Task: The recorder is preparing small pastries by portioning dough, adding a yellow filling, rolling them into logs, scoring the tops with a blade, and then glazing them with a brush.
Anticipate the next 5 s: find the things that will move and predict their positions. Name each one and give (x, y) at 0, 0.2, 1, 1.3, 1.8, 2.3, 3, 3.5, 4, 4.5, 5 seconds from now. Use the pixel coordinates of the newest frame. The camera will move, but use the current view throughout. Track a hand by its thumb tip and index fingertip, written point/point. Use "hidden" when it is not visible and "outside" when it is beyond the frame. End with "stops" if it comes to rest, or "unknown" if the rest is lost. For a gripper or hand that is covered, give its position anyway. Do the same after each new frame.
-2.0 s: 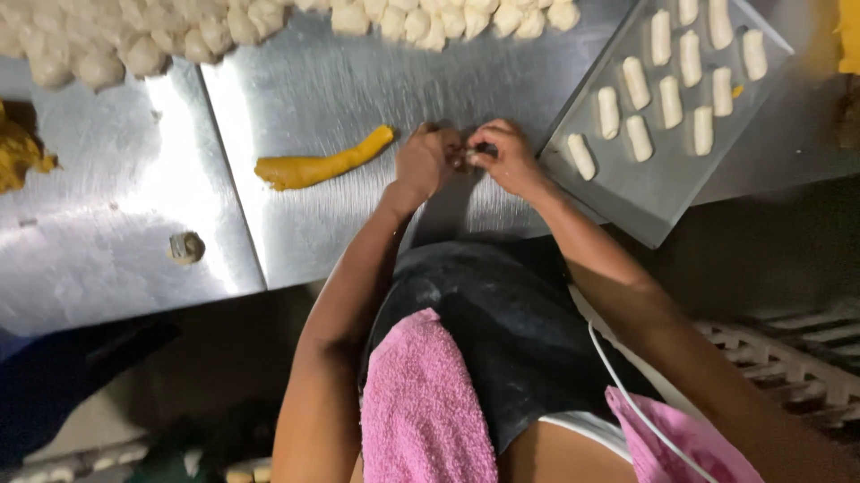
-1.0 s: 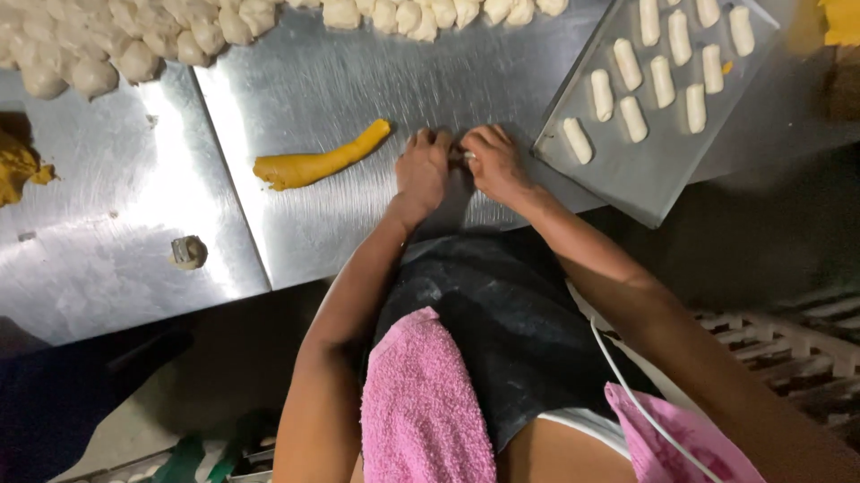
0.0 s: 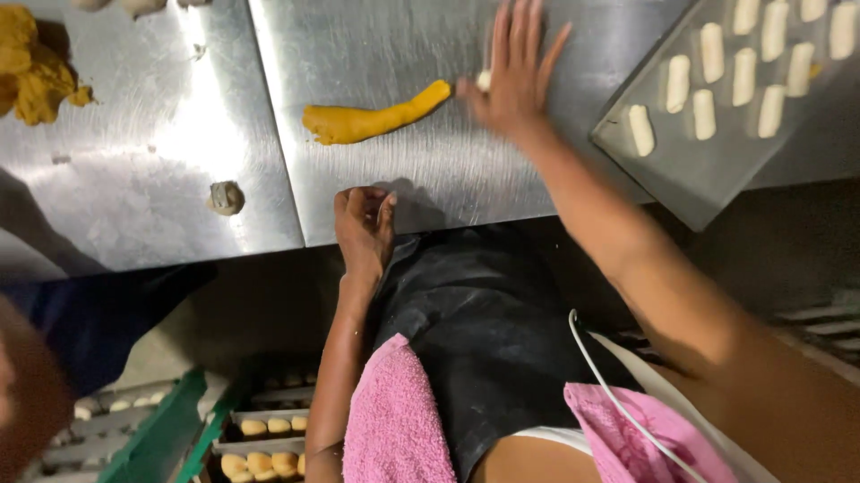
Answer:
yellow filling rope: (376, 122) (376, 122) (376, 122) (376, 122) (367, 186) (322, 182) (384, 136) (411, 116) (400, 134) (424, 96) (400, 87)
white dough piece: (504, 83) (519, 154) (605, 189) (692, 148) (723, 173) stops
left hand: (391, 197)/(379, 197) (406, 190)/(395, 190) (450, 213)/(439, 208) (456, 214)/(444, 208) (327, 198)/(301, 172) (307, 186)/(304, 166) (391, 129)/(366, 90) (405, 113)/(387, 68) (373, 152)/(367, 122) (390, 2)/outside (378, 159)/(364, 124)
right hand: (458, 83)/(506, 14) (474, 196)/(510, 136) (590, 190)/(565, 167) (680, 158)/(691, 143) (462, 171)/(465, 133) (365, 180)/(352, 158) (386, 152)/(388, 101) (403, 139)/(413, 73) (468, 143)/(458, 124) (487, 106)/(496, 90) (465, 94)/(474, 67)

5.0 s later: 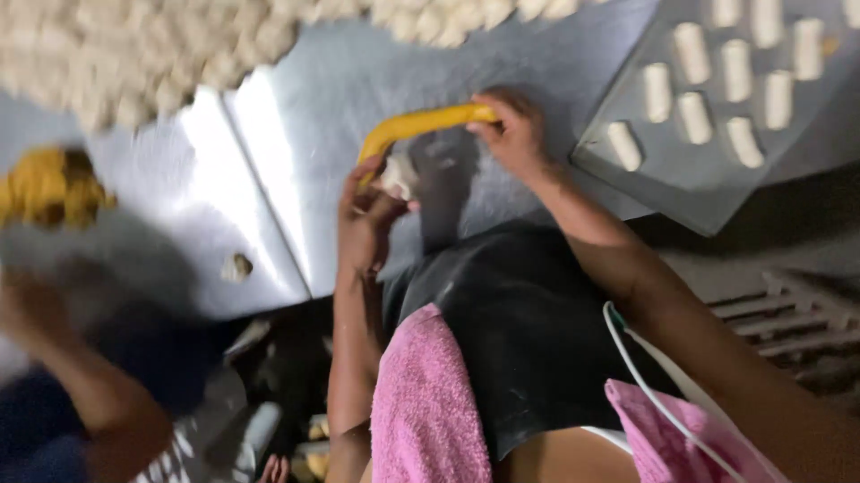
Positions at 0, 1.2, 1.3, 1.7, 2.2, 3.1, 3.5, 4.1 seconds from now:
yellow filling rope: (411, 123) (419, 119) (419, 115) (413, 101) stops
white dough piece: (398, 176) (252, 253) (252, 258) (289, 230) (457, 173) (498, 128) (507, 130) (519, 134)
small lump of yellow filling: hidden hidden hidden (358, 205) (459, 170) (502, 121) hidden hidden
left hand: (396, 193)/(382, 163) (251, 259)/(241, 250) (253, 264)/(244, 255) (284, 235)/(278, 226) (456, 178)/(458, 162) (491, 164)/(496, 148) (489, 157)/(489, 149) (518, 139)/(514, 129)
right hand: (472, 123)/(478, 98) (350, 190)/(340, 176) (326, 202)/(312, 193) (367, 217)/(347, 197) (471, 172)/(459, 150) (503, 134)/(505, 129) (489, 99)/(505, 47) (530, 138)/(529, 127)

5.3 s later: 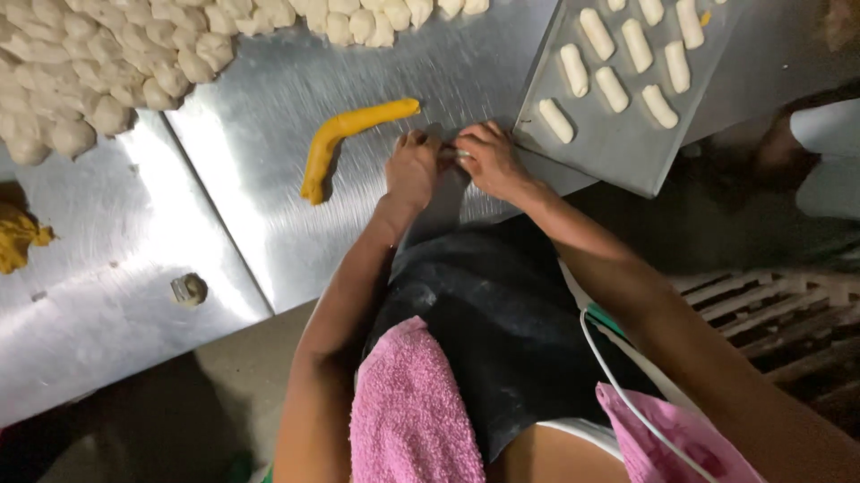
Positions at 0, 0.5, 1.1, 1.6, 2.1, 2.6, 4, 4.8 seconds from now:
yellow filling rope: (339, 125) (339, 125) (339, 125) (339, 125) (339, 125) (339, 125) (185, 145) (264, 149)
white dough piece: (457, 154) (445, 148) (442, 67) (440, 175) (515, 194) (526, 172) (542, 165) (542, 165)
white dough piece: hidden hidden hidden hidden hidden hidden (189, 244) (253, 213)
left hand: (449, 161)/(439, 140) (436, 166)/(425, 142) (309, 235)/(297, 232) (359, 231)/(350, 223) (365, 239)/(355, 233) (367, 238)/(360, 232) (184, 253)/(177, 233) (244, 218)/(241, 197)
right hand: (463, 159)/(456, 146) (469, 164)/(454, 132) (417, 58)/outside (450, 173)/(453, 157) (525, 184)/(512, 164) (533, 175)/(531, 158) (279, 127)/(265, 101) (364, 138)/(356, 106)

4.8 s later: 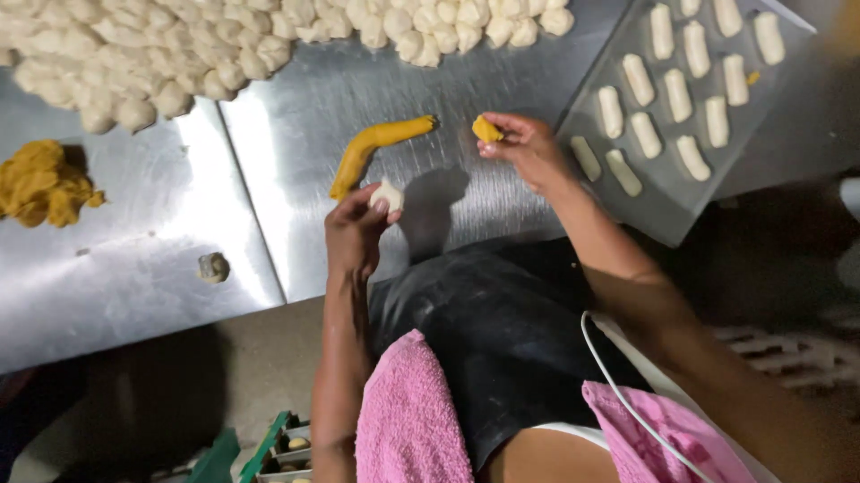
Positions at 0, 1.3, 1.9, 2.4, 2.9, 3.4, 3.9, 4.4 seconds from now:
white dough piece: (387, 199) (495, 177) (508, 172) (519, 168) (513, 173) (516, 170) (518, 177) (524, 180)
small lump of yellow filling: (486, 130) (493, 174) hidden hidden hidden hidden hidden hidden
left hand: (381, 202)/(378, 184) (494, 187)/(490, 184) (486, 184)/(484, 178) (501, 168)/(501, 162) (507, 171)/(492, 141) (509, 174)/(492, 148) (508, 185)/(500, 163) (513, 189)/(508, 169)
right hand: (487, 145)/(483, 118) (506, 183)/(504, 176) (493, 144)/(510, 109) (516, 158)/(515, 134) (524, 159)/(525, 138) (524, 162)/(522, 143) (523, 176)/(519, 161) (522, 187)/(521, 171)

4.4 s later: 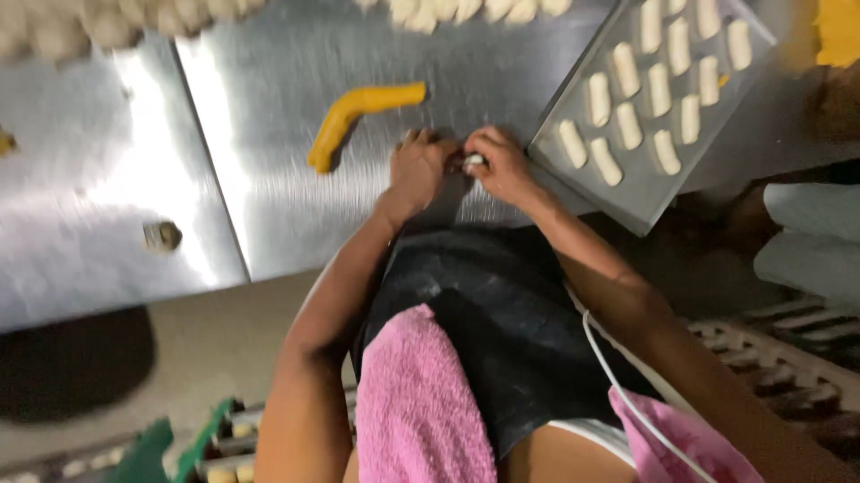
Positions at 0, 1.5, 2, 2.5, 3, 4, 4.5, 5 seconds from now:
metal baking tray: (656, 87) (656, 87) (656, 87) (656, 87) (575, 123) (610, 84) stops
white dough piece: (470, 160) (435, 147) (391, 193) (520, 240) (568, 210) (629, 101) stops
left hand: (459, 168)/(454, 147) (301, 227)/(291, 222) (326, 225)/(318, 214) (385, 223)/(380, 215) (479, 178)/(492, 168) (493, 162)/(484, 158) (454, 163)/(442, 165) (474, 158)/(468, 147)
right hand: (468, 167)/(467, 150) (407, 152)/(443, 101) (400, 199)/(398, 187) (526, 250)/(518, 230) (561, 218)/(573, 210) (670, 103)/(674, 78) (761, 22)/(765, 19) (775, 54)/(793, 63)

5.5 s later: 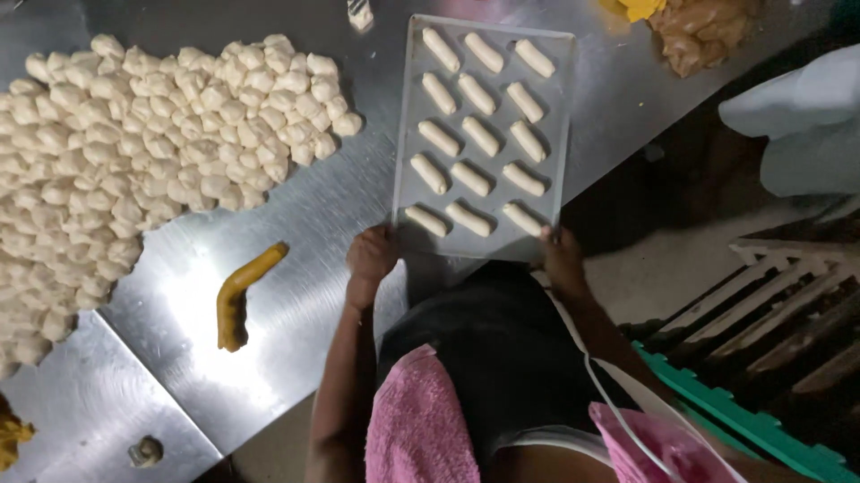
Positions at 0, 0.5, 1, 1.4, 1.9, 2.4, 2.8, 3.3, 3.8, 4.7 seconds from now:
metal baking tray: (481, 137) (501, 146) (474, 145) (439, 141) (436, 154) (456, 143) (456, 118) (449, 137) (421, 177) (421, 177)
small scoring blade: (140, 453) (140, 453) (140, 453) (140, 453) (140, 453) (140, 453) (140, 453) (86, 443) (311, 243) (321, 237)
left hand: (390, 229)/(389, 236) (447, 281)/(450, 274) (337, 256)/(346, 254) (317, 255)/(327, 252) (323, 247)/(325, 244) (248, 222)/(248, 218) (82, 337)/(75, 338) (59, 437)/(54, 451) (290, 243)/(287, 233) (334, 226)/(337, 222)
right hand: (546, 229)/(546, 231) (524, 262)/(528, 248) (560, 223)/(566, 197) (539, 189)/(537, 170) (533, 189)/(532, 182) (548, 206)/(533, 216) (527, 181)/(519, 190) (534, 183)/(527, 182) (400, 204)/(398, 192) (367, 214)/(364, 201)

